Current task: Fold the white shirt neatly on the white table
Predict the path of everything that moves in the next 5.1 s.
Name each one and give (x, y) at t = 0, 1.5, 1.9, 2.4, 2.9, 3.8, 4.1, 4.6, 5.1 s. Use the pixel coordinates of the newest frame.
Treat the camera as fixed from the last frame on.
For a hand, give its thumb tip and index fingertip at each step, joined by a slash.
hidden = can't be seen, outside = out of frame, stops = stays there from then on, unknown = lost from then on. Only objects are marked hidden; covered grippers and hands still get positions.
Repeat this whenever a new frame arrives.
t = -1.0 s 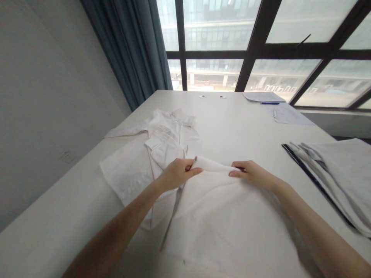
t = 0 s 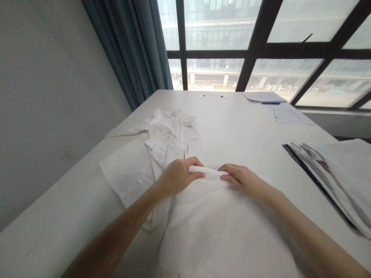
folded white shirt: (223, 224) (223, 229) (222, 228) (219, 228) (217, 228) (212, 225) (212, 226) (210, 224) (209, 224)
left hand: (203, 175)/(201, 172) (205, 180)/(198, 180) (200, 175)/(194, 177) (204, 176)/(195, 178) (205, 176)/(197, 178) (211, 180)/(205, 175) (210, 180)/(203, 178) (210, 177)/(202, 177) (208, 174)/(201, 176)
right hand: (221, 176)/(218, 177) (215, 180)/(222, 189) (227, 178)/(238, 185) (222, 175)/(225, 182) (226, 174)/(233, 182) (226, 177)/(233, 180) (228, 177)/(234, 179) (233, 177)/(246, 182) (231, 176)/(243, 181)

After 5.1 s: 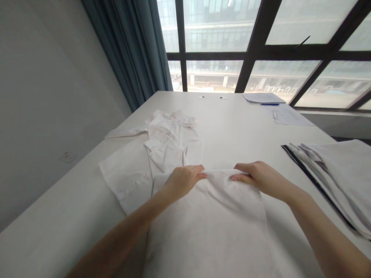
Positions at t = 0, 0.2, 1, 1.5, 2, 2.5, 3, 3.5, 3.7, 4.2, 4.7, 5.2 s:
folded white shirt: (208, 225) (207, 225) (207, 225) (208, 226) (210, 226) (211, 226) (212, 225) (214, 224) (215, 224) (216, 224) (219, 222) (219, 219)
left hand: (206, 175)/(200, 177) (204, 173)/(201, 177) (204, 173)/(199, 176) (207, 176)/(199, 178) (201, 178)/(194, 180) (199, 178)/(193, 180) (189, 181)/(182, 181) (194, 175)/(189, 176) (196, 175)/(190, 176) (195, 173)/(184, 174) (191, 170)/(184, 171) (188, 167)/(180, 168)
right hand: (230, 177)/(242, 182) (230, 177)/(242, 182) (231, 178)/(239, 181) (222, 180)/(231, 182) (224, 179)/(232, 181) (225, 177)/(236, 182) (227, 176)/(238, 181) (228, 177)/(227, 177) (223, 177)/(228, 181) (224, 175)/(232, 180) (230, 170)/(239, 174) (235, 170)/(248, 174)

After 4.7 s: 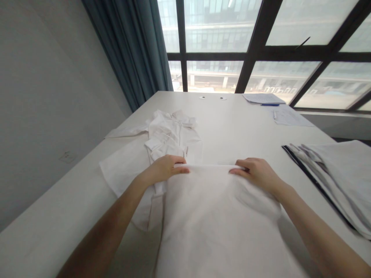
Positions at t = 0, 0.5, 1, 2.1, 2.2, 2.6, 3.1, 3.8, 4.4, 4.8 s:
folded white shirt: (220, 222) (220, 219) (218, 211) (218, 201) (219, 196) stops
left hand: (192, 170)/(185, 171) (189, 167)/(181, 168) (186, 161)/(187, 162) (197, 190)/(199, 170) (198, 186)/(199, 168) (208, 201)/(207, 178) (210, 218)/(210, 188) (197, 244)/(204, 205) (192, 240)/(209, 230) (194, 237)/(208, 231)
right hand: (230, 170)/(239, 175) (235, 170)/(249, 174) (235, 165)/(235, 165) (236, 179)/(233, 163) (235, 175)/(232, 161) (222, 183)/(218, 168) (225, 202)/(218, 184) (249, 206)/(238, 192) (236, 241)/(222, 215) (236, 235)/(223, 216)

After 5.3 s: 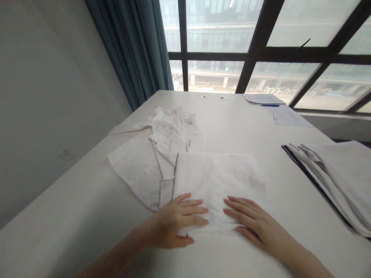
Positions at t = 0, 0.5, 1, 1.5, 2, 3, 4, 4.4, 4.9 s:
left hand: (192, 243)/(207, 225) (181, 233)/(206, 225) (180, 228)/(203, 222) (194, 225)/(199, 226) (195, 243)/(209, 229) (194, 238)/(208, 232) unknown

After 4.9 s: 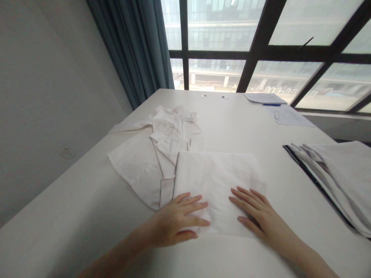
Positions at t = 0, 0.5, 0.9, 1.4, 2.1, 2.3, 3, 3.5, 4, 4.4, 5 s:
left hand: (195, 237)/(210, 226) (196, 237)/(209, 226) (196, 225)/(207, 217) (185, 200)/(196, 197) (176, 191)/(186, 182) (176, 189)/(184, 181) (174, 186)/(179, 175) (178, 188)/(182, 182) (180, 188)/(186, 189) (178, 189)/(185, 188) (188, 208)/(203, 199)
right hand: (240, 218)/(228, 199) (239, 217)/(228, 199) (240, 217)/(228, 199) (242, 215)/(231, 199) (254, 197)/(250, 184) (255, 196)/(251, 184) (262, 194)/(257, 182) (262, 192)/(260, 180) (263, 192)/(260, 180) (263, 192)/(261, 179) (237, 233)/(224, 215)

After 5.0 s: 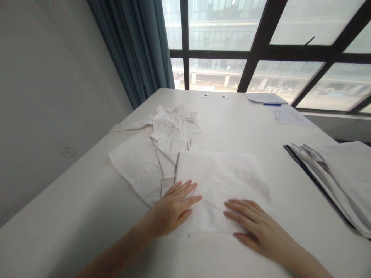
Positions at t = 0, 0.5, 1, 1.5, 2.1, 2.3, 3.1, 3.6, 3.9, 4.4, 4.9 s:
left hand: (189, 208)/(203, 198) (195, 235)/(208, 220) (197, 225)/(205, 225) (197, 221)/(200, 224) (196, 225)/(204, 223) (195, 222)/(204, 222) (193, 224)/(203, 225) (198, 233)/(211, 218) (194, 222)/(208, 219) (194, 226)/(206, 224) (192, 229)/(205, 230)
right hand: (237, 233)/(224, 215) (243, 225)/(224, 215) (241, 230)/(230, 220) (244, 230)/(230, 218) (246, 228)/(230, 215) (246, 229)/(232, 218) (247, 226)/(236, 219) (252, 232)/(238, 223) (247, 234)/(237, 232) (247, 232)/(244, 236) (243, 230)/(238, 228)

